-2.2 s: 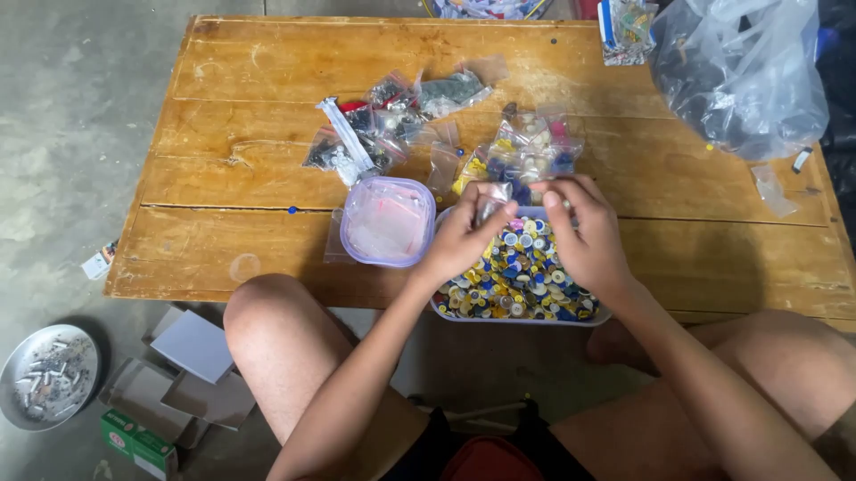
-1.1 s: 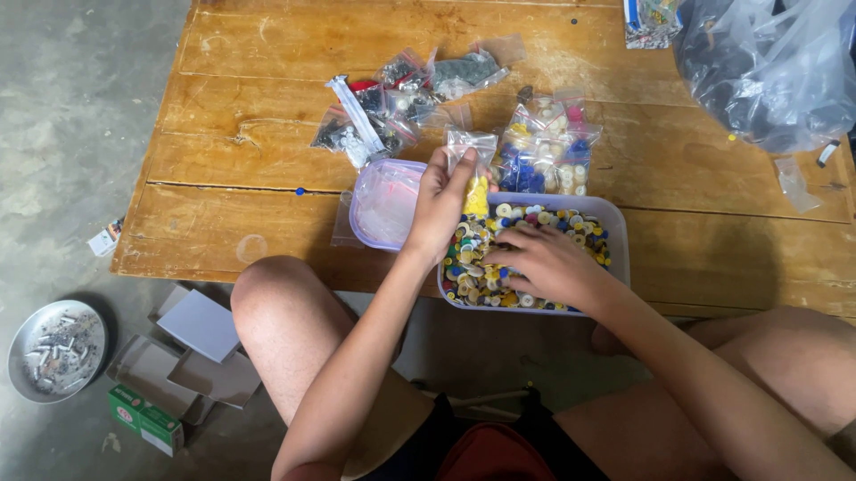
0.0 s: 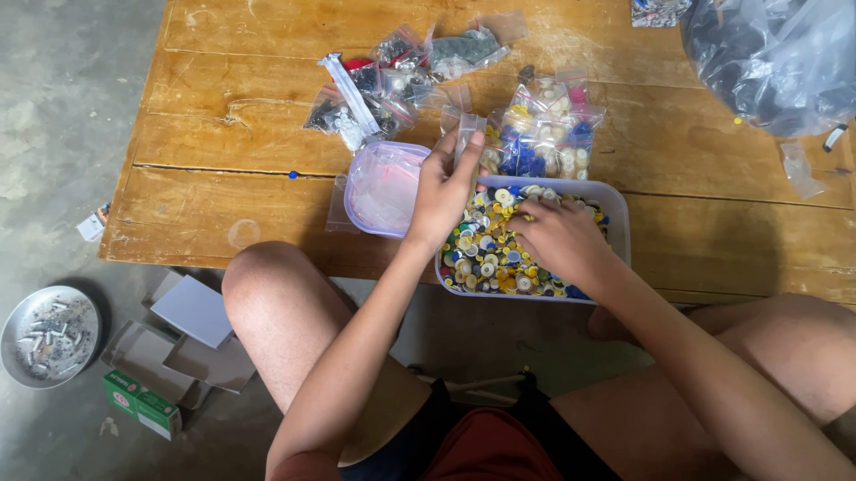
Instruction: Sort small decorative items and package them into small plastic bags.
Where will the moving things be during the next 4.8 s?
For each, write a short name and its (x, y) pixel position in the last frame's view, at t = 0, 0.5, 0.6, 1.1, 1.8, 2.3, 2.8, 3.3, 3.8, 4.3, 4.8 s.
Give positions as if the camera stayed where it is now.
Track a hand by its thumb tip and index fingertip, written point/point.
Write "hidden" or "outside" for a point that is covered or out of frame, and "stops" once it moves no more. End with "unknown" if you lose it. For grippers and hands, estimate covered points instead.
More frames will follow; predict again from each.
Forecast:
small clear zip bag of yellow buttons: (469, 150) (477, 151) (477, 151) (486, 157) (503, 192) (513, 205) (511, 205) (511, 205) (510, 202) (518, 203) (510, 192)
yellow and cream buttons: hidden hidden hidden (512, 217) (552, 182) (552, 184) (550, 185) (550, 182) (556, 181) (556, 177) (550, 182)
left hand: (480, 138)/(473, 124) (471, 135)/(490, 135) (471, 135)/(491, 136) (481, 138)/(500, 144) (516, 197)/(511, 170) (532, 222)/(529, 186) (535, 219)/(534, 186) (533, 215)/(533, 181) (528, 212)/(530, 179) (534, 214)/(534, 183) (520, 204)/(526, 177)
right hand: (518, 238)/(514, 229) (498, 258)/(489, 245) (503, 251)/(491, 241) (516, 221)/(502, 213) (548, 184)/(539, 172) (544, 184)/(539, 171) (540, 183)/(539, 169) (544, 181)/(538, 170) (548, 183)/(545, 168) stops

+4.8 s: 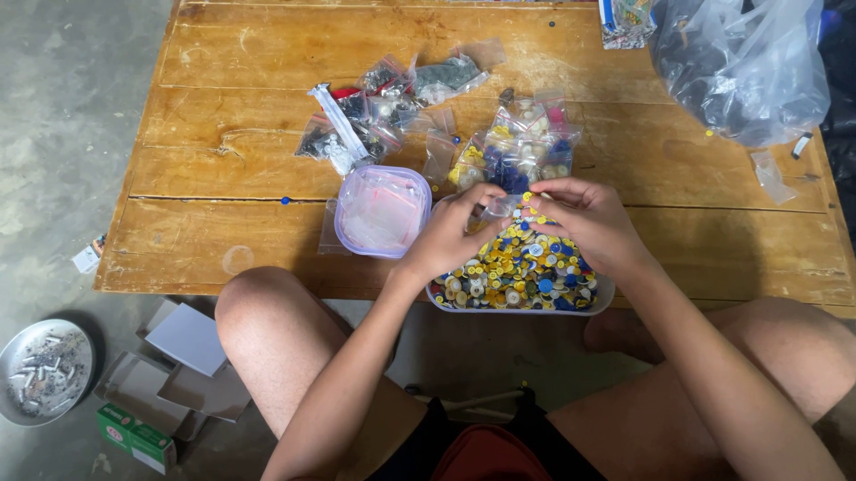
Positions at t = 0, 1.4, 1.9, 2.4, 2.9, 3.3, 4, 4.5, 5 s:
small clear zip bag of yellow buttons: (494, 211) (508, 225) (506, 222) (509, 226) (506, 227) (496, 196) (455, 189) stops
yellow and cream buttons: (531, 199) (537, 194) (537, 192) (535, 194) (535, 194) (548, 189) hidden hidden hidden
left hand: (503, 222)/(507, 196) (525, 234)/(525, 207) (526, 232)/(521, 201) (527, 237)/(524, 208) (528, 236)/(524, 205) (507, 204)/(501, 174) (436, 157)/(455, 150) (438, 160)/(465, 158) (441, 162)/(468, 160)
right hand: (527, 204)/(529, 187) (531, 198)/(529, 183) (531, 197)/(527, 184) (527, 199)/(525, 184) (527, 196)/(525, 183) (543, 191)/(540, 181) (542, 222)/(540, 225) (541, 226)/(544, 232) (520, 224)/(517, 230)

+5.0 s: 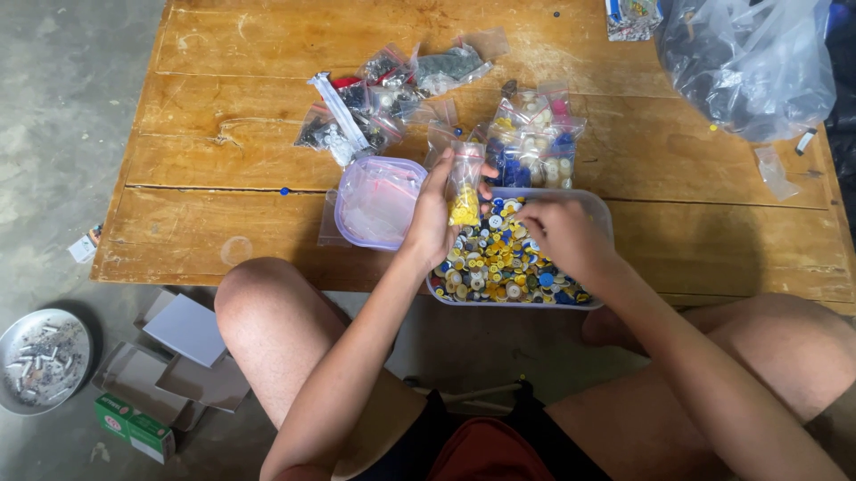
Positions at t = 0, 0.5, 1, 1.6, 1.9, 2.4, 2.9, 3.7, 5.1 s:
small clear zip bag of yellow buttons: (465, 186) (468, 187) (468, 189) (480, 190) (497, 188) (508, 205) (527, 179) (531, 184) (491, 184)
small yellow button: hidden hidden hidden (520, 203) (542, 184) (526, 198) hidden hidden hidden
left hand: (449, 152)/(476, 151) (454, 155)/(478, 154) (455, 155)/(480, 155) (478, 159)/(493, 158) (511, 186)/(510, 167) (528, 219)/(521, 178) (523, 212)/(519, 181) (513, 203)/(510, 183) (491, 163)/(510, 165)
right hand: (526, 217)/(523, 223) (511, 231)/(513, 227) (511, 235)/(514, 231) (528, 210)/(519, 199) (547, 189)/(541, 177) (543, 194)/(526, 185) (566, 173)/(563, 174) (544, 185)/(544, 178) (485, 265)/(482, 239)

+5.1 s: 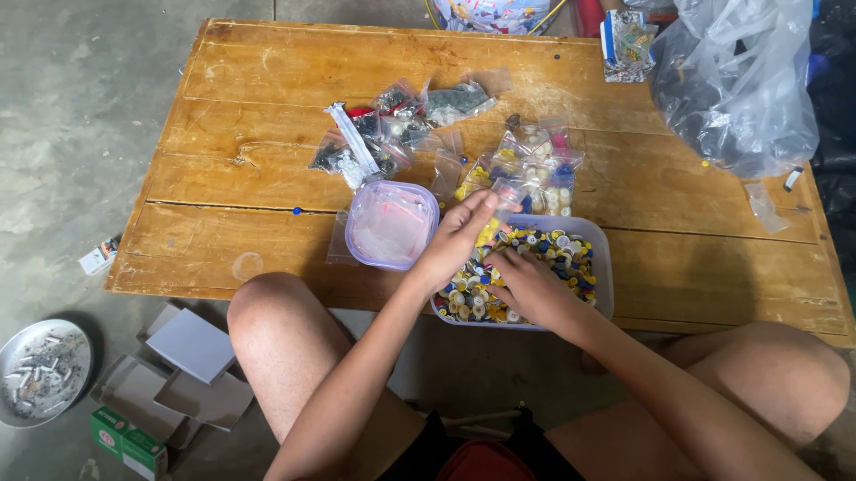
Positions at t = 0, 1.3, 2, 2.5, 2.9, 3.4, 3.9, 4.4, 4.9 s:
small clear zip bag of yellow buttons: (496, 210) (496, 219) (479, 218) (473, 213) (481, 214) (485, 214) (485, 211) (479, 209) (488, 219)
left hand: (497, 191)/(515, 193) (514, 225)/(504, 199) (472, 189)/(490, 191) (460, 183)/(490, 192) (475, 189)/(494, 203) (480, 196)/(494, 211) (477, 193)/(494, 210) (469, 189)/(491, 215) (494, 205)/(492, 214)
right hand: (488, 287)/(486, 263) (514, 256)/(512, 251) (522, 258)/(517, 245) (541, 251)/(538, 243) (528, 266)/(521, 242) (514, 295)/(531, 256) (502, 270)/(504, 240) (551, 253)/(540, 233) (498, 269)/(506, 245)

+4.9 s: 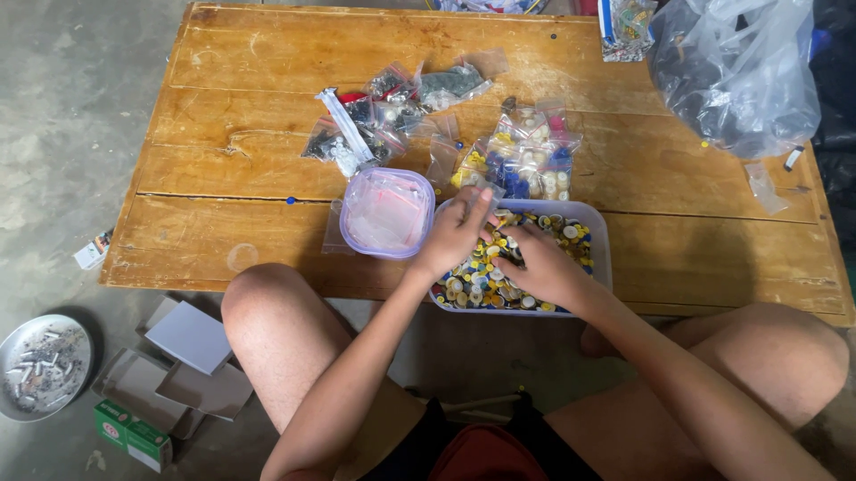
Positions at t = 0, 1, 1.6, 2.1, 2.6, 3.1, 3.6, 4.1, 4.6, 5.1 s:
small clear zip bag of yellow buttons: (484, 204) (485, 204) (480, 203) (483, 206) (480, 205) (489, 210) (489, 212) (471, 201) (475, 190) (475, 190)
left hand: (489, 190)/(488, 200) (514, 223)/(503, 188) (510, 214)/(502, 189) (508, 216)/(504, 191) (506, 213)/(499, 190) (511, 214)/(506, 198) (502, 195)/(513, 196) (465, 168)/(488, 177) (475, 175)/(482, 170) (480, 178)/(485, 175)
right hand: (494, 255)/(503, 230) (515, 221)/(507, 230) (515, 221)/(505, 230) (515, 221)/(525, 244) (516, 228)/(516, 217) (524, 220)/(523, 213) (538, 199)/(527, 195) (520, 240)/(521, 237) (485, 230)/(477, 227) (487, 234)/(482, 233)

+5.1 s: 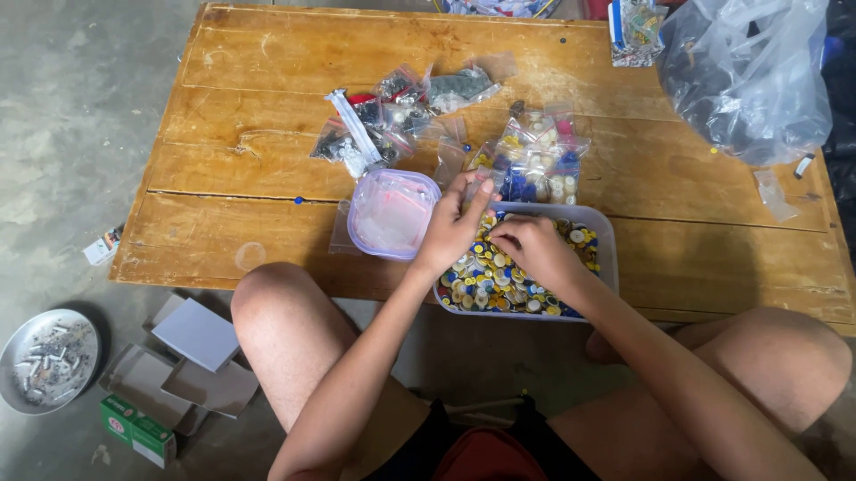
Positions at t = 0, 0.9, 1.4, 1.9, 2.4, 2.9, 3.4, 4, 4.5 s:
small clear zip bag of yellow buttons: (484, 192) (483, 197) (492, 198) (491, 199) (481, 194) (481, 192) (488, 194) (512, 224) (478, 197)
left hand: (490, 181)/(495, 178) (495, 186)/(489, 177) (507, 200)/(492, 182) (498, 192)/(495, 186) (469, 174)/(486, 184) (469, 174)/(489, 184) (494, 183)/(495, 179) (531, 233)/(524, 198) (467, 163)/(495, 171)
right hand: (495, 237)/(490, 235) (499, 246)/(495, 245) (519, 228)/(514, 223) (520, 237)/(513, 235) (498, 247)/(489, 249) (493, 256)/(492, 257) (526, 216)/(516, 210) (543, 214)/(527, 207) (541, 217)/(537, 211)

